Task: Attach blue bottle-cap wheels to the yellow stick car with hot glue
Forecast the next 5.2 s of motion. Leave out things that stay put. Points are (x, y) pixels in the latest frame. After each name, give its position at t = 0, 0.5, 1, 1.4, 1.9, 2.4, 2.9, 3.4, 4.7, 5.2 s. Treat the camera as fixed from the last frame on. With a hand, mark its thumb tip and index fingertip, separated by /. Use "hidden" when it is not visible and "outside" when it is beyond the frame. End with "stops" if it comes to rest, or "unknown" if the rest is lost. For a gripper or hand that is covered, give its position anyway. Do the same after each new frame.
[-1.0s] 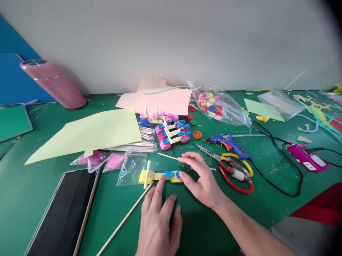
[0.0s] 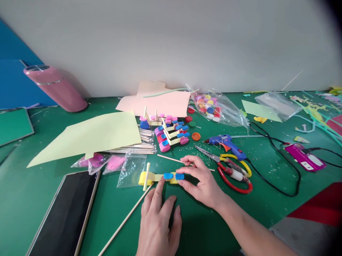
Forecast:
right hand: (181, 181)/(176, 174) (181, 184)/(177, 170) (181, 181)/(177, 173) (182, 183)/(178, 169) (218, 155)/(210, 164) (192, 181)/(191, 178) (185, 179)/(184, 183) (201, 167)/(203, 179) (193, 185)/(184, 176) (188, 189)/(179, 179)

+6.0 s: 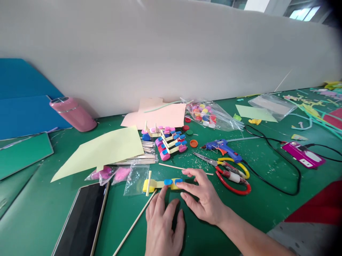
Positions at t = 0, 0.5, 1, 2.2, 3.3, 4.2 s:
left hand: (176, 212)/(180, 203) (177, 211)/(180, 202) (177, 211)/(180, 202) (177, 212)/(181, 202) (157, 213)/(157, 208) (142, 218)/(142, 217)
right hand: (185, 194)/(176, 186) (189, 188)/(182, 176) (185, 191)/(177, 181) (186, 193)/(178, 183) (178, 195)/(174, 168) (183, 185)/(178, 164)

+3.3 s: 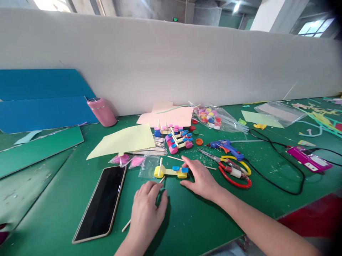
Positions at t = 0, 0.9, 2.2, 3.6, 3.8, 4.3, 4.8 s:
left hand: (165, 192)/(165, 189) (152, 196)/(152, 197) (142, 191)/(138, 200) (128, 161)/(128, 164) (134, 158)/(133, 161) (136, 152)/(133, 145) (128, 140)/(129, 142)
right hand: (183, 181)/(181, 157) (188, 175)/(185, 155) (196, 172)/(194, 158) (196, 171)/(193, 157) (196, 170)/(194, 156) (196, 169)/(194, 155) (195, 168)/(193, 155)

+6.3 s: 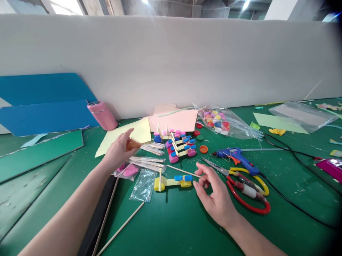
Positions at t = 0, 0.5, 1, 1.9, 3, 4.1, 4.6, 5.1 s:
small bag of orange clay: (133, 144) (131, 174) (139, 183) (142, 179) (127, 177) (117, 181) (142, 182) (141, 180)
thin wooden skewer: (187, 172) (187, 172) (187, 172) (187, 172) (195, 181) (116, 229) stops
left hand: (137, 147)/(134, 129) (129, 171)/(129, 171) (136, 179)/(139, 180) (135, 175)/(138, 174) (118, 175)/(120, 178) (110, 178)/(116, 173) (140, 180)/(141, 175) (138, 178)/(139, 174)
right hand: (198, 183)/(197, 165) (191, 190)/(191, 166) (188, 189)/(182, 166) (192, 182)/(183, 162) (211, 186)/(207, 189) (137, 232)/(134, 210) (192, 187)/(187, 165) (194, 173)/(188, 158)

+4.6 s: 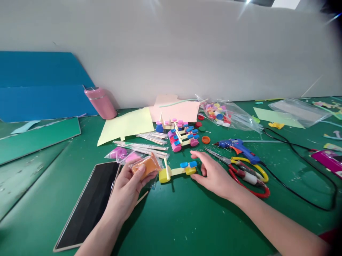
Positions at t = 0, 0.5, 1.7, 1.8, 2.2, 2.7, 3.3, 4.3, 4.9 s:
yellow stick car with blue clay pieces: (177, 171) (178, 165) stops
small bag of orange clay: (146, 167) (146, 165) (122, 158) (122, 157) (144, 158) (147, 159) (149, 162) (140, 161) (187, 203)
small empty clear zip bag: (154, 182) (154, 182) (158, 202) (194, 184) (262, 148) stops
left hand: (145, 165)/(145, 160) (142, 163)/(143, 159) (115, 157)/(114, 160) (116, 156)/(115, 156) (139, 157)/(142, 154) (145, 159)/(144, 159) (144, 162)/(145, 161) (135, 161)/(136, 159) (189, 209)/(182, 199)
right hand: (196, 174)/(191, 153) (197, 161)/(192, 146) (180, 220)/(166, 212) (215, 201)/(203, 194) (268, 164)/(267, 154) (199, 167)/(196, 148) (191, 163)/(192, 157) (194, 163)/(194, 154) (203, 190)/(200, 194)

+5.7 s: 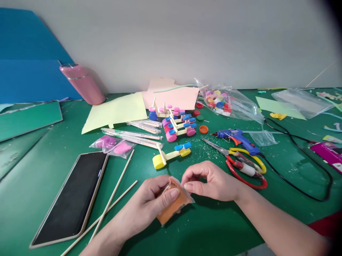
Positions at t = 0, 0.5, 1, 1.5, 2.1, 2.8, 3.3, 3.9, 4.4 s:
left hand: (179, 194)/(184, 197) (180, 193)/(183, 203) (182, 194)/(188, 202) (181, 193)/(182, 204) (181, 192)/(179, 204) (181, 189)/(180, 202) (181, 188)/(181, 201) (180, 187)/(179, 201) (178, 185)/(182, 194)
right hand: (185, 187)/(184, 193) (185, 188)/(185, 195) (186, 189)/(187, 197) (186, 191)/(186, 197) (186, 199)/(184, 197) (186, 193)/(182, 197) (181, 190)/(179, 198) (180, 191)/(181, 198) (181, 181)/(181, 190)

